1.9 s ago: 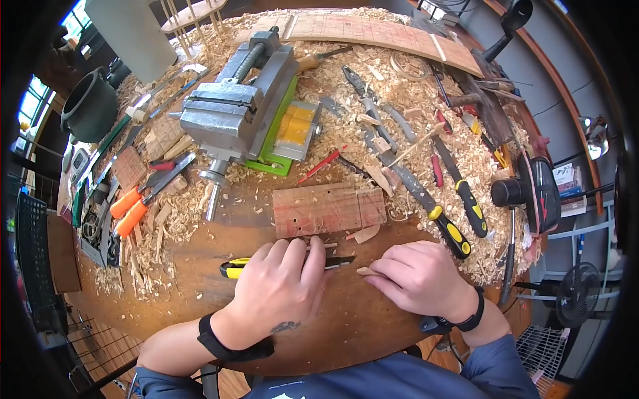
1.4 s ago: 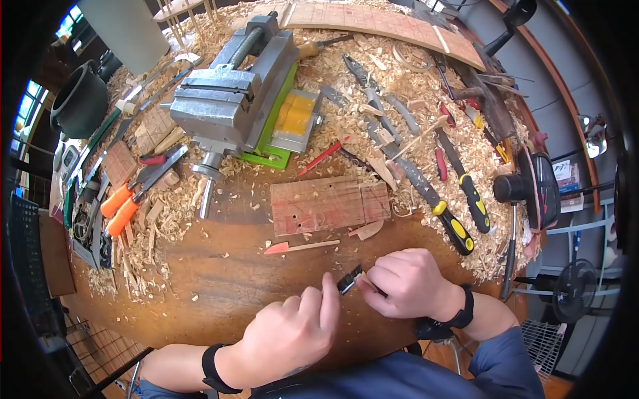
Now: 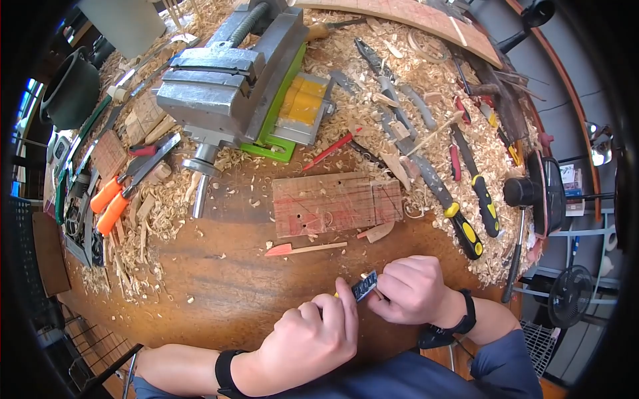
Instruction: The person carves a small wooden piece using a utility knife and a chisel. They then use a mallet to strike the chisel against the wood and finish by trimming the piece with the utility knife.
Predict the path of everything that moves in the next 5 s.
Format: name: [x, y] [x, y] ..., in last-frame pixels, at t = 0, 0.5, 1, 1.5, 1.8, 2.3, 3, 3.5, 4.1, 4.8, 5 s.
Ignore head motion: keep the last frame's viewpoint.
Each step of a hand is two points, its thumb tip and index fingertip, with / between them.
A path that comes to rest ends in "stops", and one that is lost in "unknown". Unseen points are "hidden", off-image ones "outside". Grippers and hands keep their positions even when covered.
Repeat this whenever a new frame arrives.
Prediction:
yellow and black utility knife: [335, 304] [327, 300] [332, 311] [335, 308] [335, 309] [328, 310] [332, 306] [329, 299] [326, 315] [328, 309] [328, 299]
small carved wooden piece: [375, 289] [370, 288] [371, 289] [371, 290] [368, 286] [367, 287] [367, 283] [367, 285] [364, 285] stops
left hand: [327, 312]/[336, 285] [320, 313]/[329, 279] [325, 319]/[330, 289] [325, 318]/[332, 288] [327, 319]/[333, 288] [321, 321]/[329, 289] [329, 325]/[338, 297] [329, 314]/[333, 286] [320, 326]/[327, 297] [318, 320]/[325, 289] [317, 316]/[324, 284]

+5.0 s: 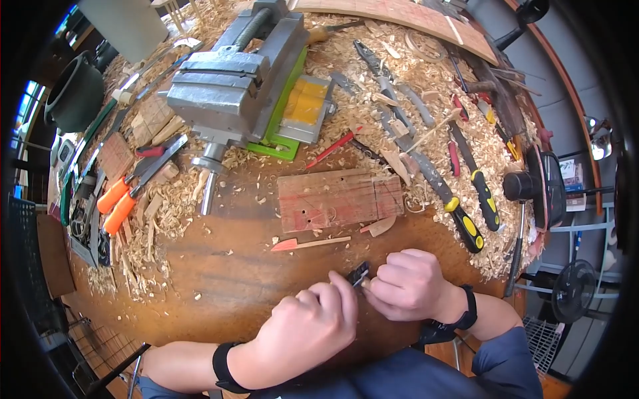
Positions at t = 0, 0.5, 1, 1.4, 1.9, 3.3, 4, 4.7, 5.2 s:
yellow and black utility knife: [332, 293] [327, 311] [329, 305] [322, 301] [330, 307] [330, 299] [321, 291] [331, 295] [336, 297]
small carved wooden piece: [366, 283] [363, 281] [363, 281] [366, 281] [367, 278] [368, 277] [391, 270] [385, 268] [387, 274]
left hand: [323, 310]/[329, 278] [316, 327]/[328, 292] [316, 316]/[323, 288] [314, 317]/[318, 290] [321, 318]/[326, 292] [331, 318]/[326, 310] [331, 291]/[338, 263] [347, 305]/[346, 266] [348, 304]/[345, 272]
right hand: [369, 289]/[382, 291] [369, 292]/[383, 291] [368, 293]/[381, 292] [368, 289]/[378, 288] [369, 288]/[386, 289] [366, 283]/[386, 288] [394, 272]/[379, 280] [391, 271]/[374, 282] [377, 326]/[376, 285]

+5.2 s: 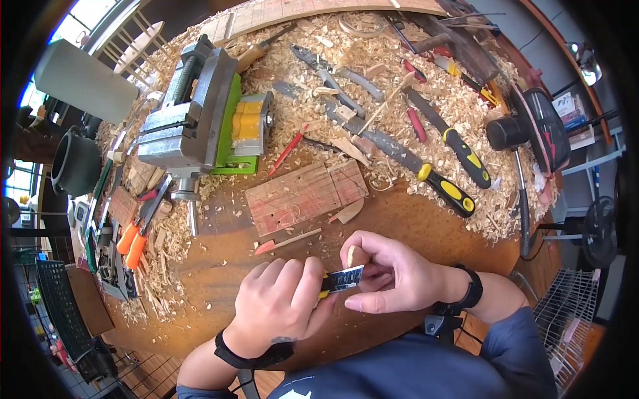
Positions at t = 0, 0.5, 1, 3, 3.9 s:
right hand: [349, 310]/[344, 270] [344, 307]/[344, 273] [338, 300]/[356, 276] [334, 299]/[343, 271] [334, 302]/[345, 272]

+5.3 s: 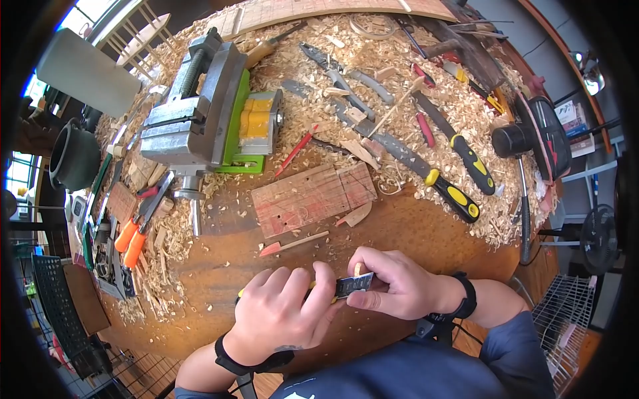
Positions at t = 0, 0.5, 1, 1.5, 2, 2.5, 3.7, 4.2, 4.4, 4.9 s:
small carved wooden piece: [358, 270] [361, 264] [358, 267] [365, 272] [361, 267] [372, 283] [361, 274] [372, 284] [364, 268] [364, 272]
left hand: [332, 298]/[323, 269] [328, 291]/[314, 262] [332, 297]/[322, 268] [328, 288]/[312, 259] [334, 299]/[328, 269] [333, 293]/[320, 263] [339, 303]/[332, 272] [333, 288]/[317, 258] [338, 296]/[324, 264] [338, 301]/[332, 269]
right hand: [342, 306]/[352, 279] [341, 303]/[357, 278] [343, 302]/[353, 276] [339, 304]/[361, 282] [342, 309]/[355, 276] [342, 313]/[366, 286] [345, 316]/[358, 285] stops

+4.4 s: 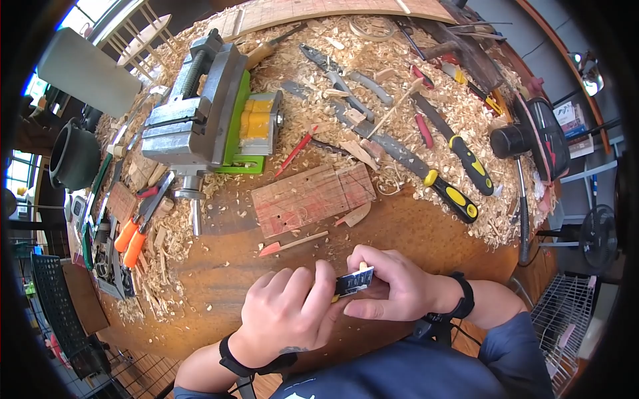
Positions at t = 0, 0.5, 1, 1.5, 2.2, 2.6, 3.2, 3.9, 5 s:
yellow and black utility knife: [319, 289] [322, 293] [312, 279] [320, 291] [317, 287] [318, 290] [317, 287] [319, 291] [305, 278]
left hand: [337, 295]/[324, 264] [338, 300]/[332, 269] [332, 286]/[316, 257] [336, 297]/[328, 267] [334, 295]/[321, 262] [334, 298]/[326, 266] [333, 295]/[320, 261] [335, 299]/[328, 266] [326, 283]/[309, 250]
right hand: [342, 313]/[358, 280] [342, 312]/[361, 284] [341, 302]/[363, 283] [343, 303]/[347, 270] [341, 306]/[351, 273] [342, 302]/[352, 275] [342, 303]/[358, 278] [343, 305]/[365, 284] [346, 288]/[341, 273]

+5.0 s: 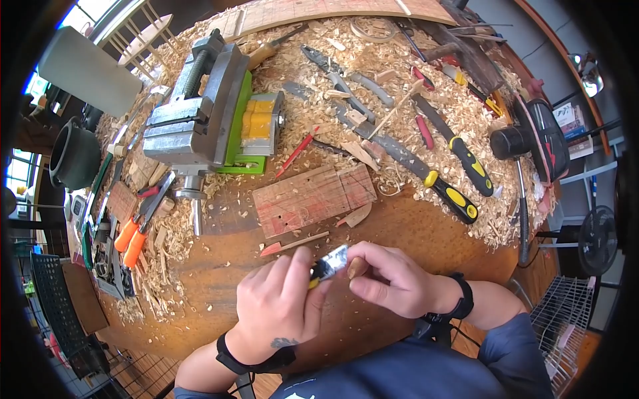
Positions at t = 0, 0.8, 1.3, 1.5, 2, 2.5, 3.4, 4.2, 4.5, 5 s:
yellow and black utility knife: [306, 278] [303, 275] [326, 284] [330, 290] [329, 288] [328, 287] [328, 290] [328, 289] [327, 290] [322, 282]
small carved wooden piece: [355, 268] [352, 264] [364, 252] [363, 257] [365, 256] [363, 255] [374, 265] [362, 257] [364, 260] [371, 258]
left hand: [327, 283]/[310, 250] [323, 279]/[305, 246] [348, 294]/[331, 250] [351, 300]/[339, 257] [352, 297]/[337, 257] [349, 295]/[332, 256] [344, 296]/[325, 255] [346, 298]/[329, 256] [344, 296]/[327, 256] [340, 289]/[320, 250]
right hand: [347, 288]/[342, 273] [361, 258]/[334, 254] [372, 251]/[353, 257] [371, 251]/[353, 256] [376, 254]/[352, 255] [371, 289]/[350, 265] [347, 296]/[358, 272] [350, 292]/[349, 255] [349, 291]/[354, 269] [348, 294]/[355, 263]

